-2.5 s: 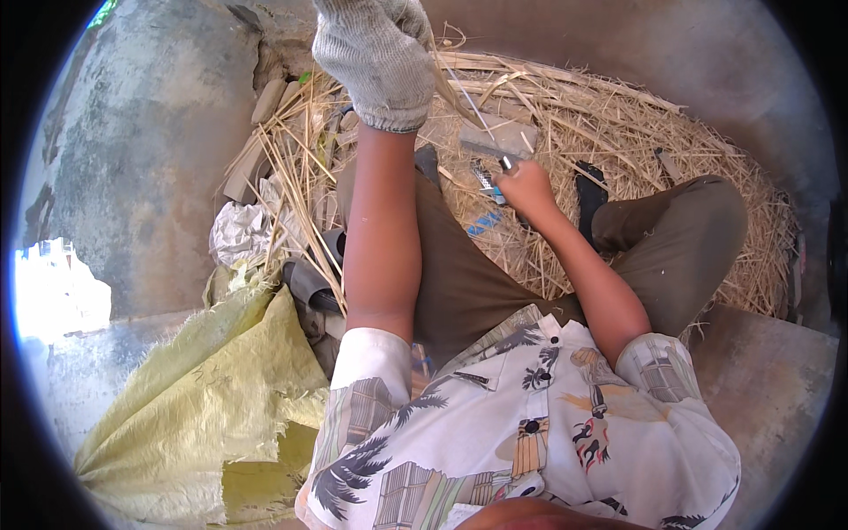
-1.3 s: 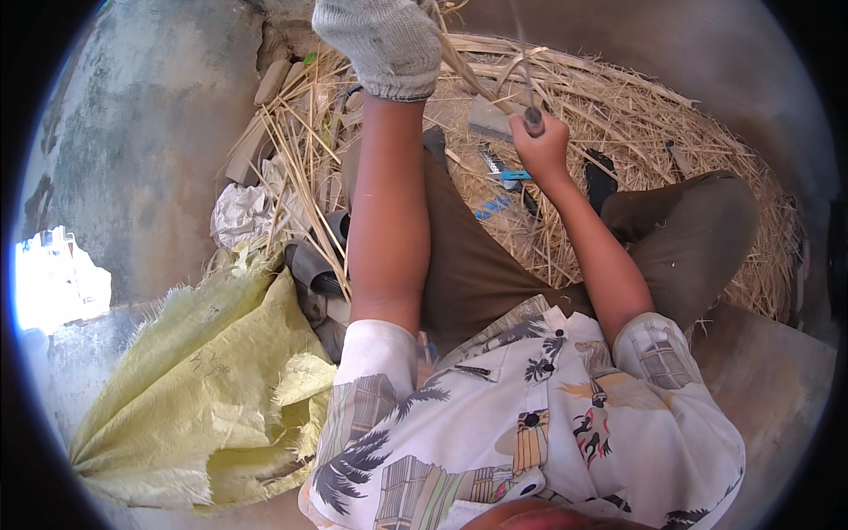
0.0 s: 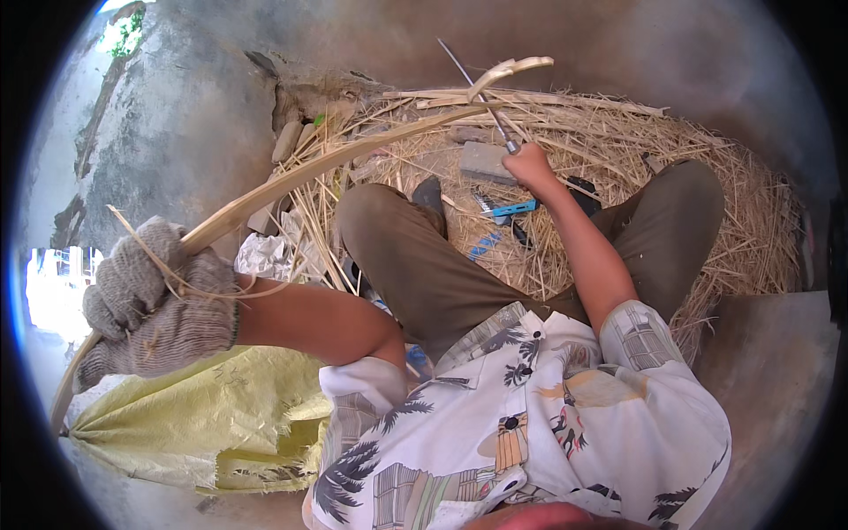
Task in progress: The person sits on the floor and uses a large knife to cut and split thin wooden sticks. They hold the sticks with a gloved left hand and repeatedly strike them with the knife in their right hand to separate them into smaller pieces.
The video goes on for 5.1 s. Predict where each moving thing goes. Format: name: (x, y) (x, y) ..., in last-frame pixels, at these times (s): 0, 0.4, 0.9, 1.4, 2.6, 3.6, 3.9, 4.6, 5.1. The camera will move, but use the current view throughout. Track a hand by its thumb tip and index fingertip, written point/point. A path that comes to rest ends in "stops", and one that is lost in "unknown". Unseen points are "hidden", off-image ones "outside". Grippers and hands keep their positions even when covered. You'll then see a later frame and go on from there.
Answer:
large steel knife with wooden handle: (485, 102) (510, 70) (478, 58) (556, 46) (630, 51) (466, 88) (492, 65) (385, 138) (482, 74)
long pale bamboo stick: (265, 193) (239, 182) (236, 174) (243, 227) (312, 253) (252, 268) (238, 269) (243, 291) (228, 289)
left hand: (90, 375)/(130, 335) (91, 367)/(115, 324) (87, 379)/(108, 332) (109, 442)/(125, 413) (151, 472)/(171, 459) (151, 499)/(165, 460) (156, 503)/(165, 463) (168, 525)/(180, 484) outside/(181, 512)
right hand: (511, 162)/(515, 167) (490, 132)/(509, 140) (483, 131)/(496, 145) (517, 125)/(542, 140) (578, 77)/(569, 85) (496, 145)/(509, 162) (491, 137)/(500, 156) (463, 172)/(469, 167) (493, 135)/(502, 149)

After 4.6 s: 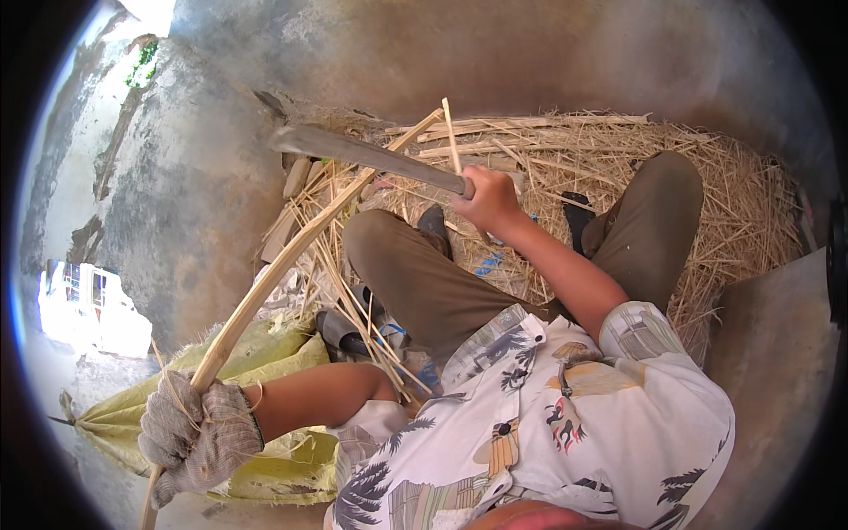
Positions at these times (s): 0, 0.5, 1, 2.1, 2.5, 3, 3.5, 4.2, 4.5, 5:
large steel knife with wooden handle: (391, 162) (472, 98) (427, 140) (430, 153) (402, 134) (455, 112) (552, 100) (514, 172) (491, 184) (481, 173)
long pale bamboo stick: (265, 285) (250, 284) (263, 277) (264, 311) (252, 306) (258, 296) (241, 299) (305, 117) (321, 93) (322, 96)
left hand: (164, 501)/(184, 461) outside/(180, 491) (148, 513)/(159, 462) outside/(176, 497) outside/(170, 508) (139, 508)/(155, 475) (143, 517)/(157, 484) (259, 142)/(337, 138) (276, 102)/(346, 114) (253, 106)/(324, 113)
right hand: (463, 189)/(468, 184) (486, 153)/(495, 164) (460, 197)/(468, 200) (473, 197)/(481, 202) (461, 177)/(475, 181) (485, 176)/(492, 181) (542, 148)/(542, 157) (505, 220)/(516, 233) (496, 236)/(504, 250) (489, 236)/(496, 246)

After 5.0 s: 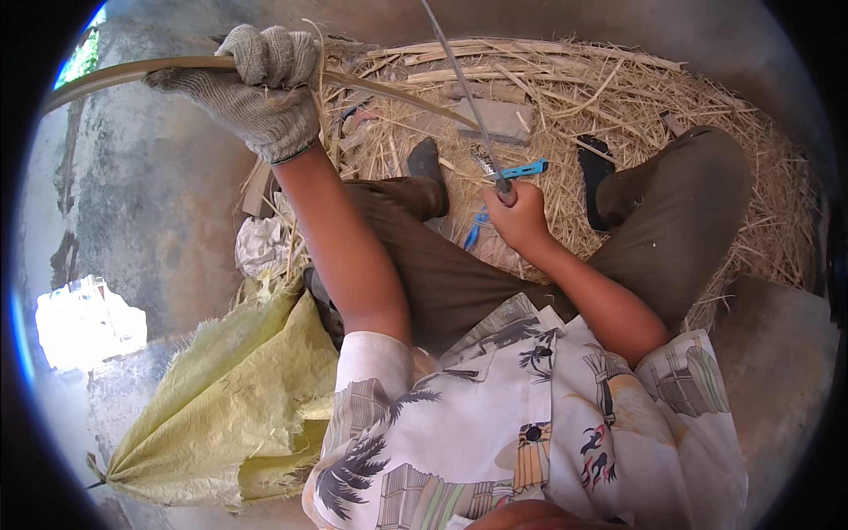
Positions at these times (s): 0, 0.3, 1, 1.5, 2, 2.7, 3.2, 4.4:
large steel knife with wooden handle: (478, 119) (472, 157) (476, 157) (472, 122) (477, 137) (480, 109) (474, 109) (478, 145)
long pale bamboo stick: (238, 65) (226, 84) (231, 59) (229, 103) (259, 74) (253, 59) (253, 60) (264, 39)
left hand: (151, 113)/(243, 90) (147, 131)/(236, 101) (164, 89)/(253, 69) (142, 149)/(228, 115) (176, 129)/(265, 87) (156, 123)/(262, 78) (155, 123)/(262, 83) (179, 78)/(276, 54)
right hand: (489, 199)/(498, 210) (496, 215)/(511, 226) (497, 209)/(507, 222) (486, 203)/(496, 214) (492, 206)/(502, 219) (493, 194)/(497, 204) (492, 200)/(502, 213) (482, 208)/(499, 216)

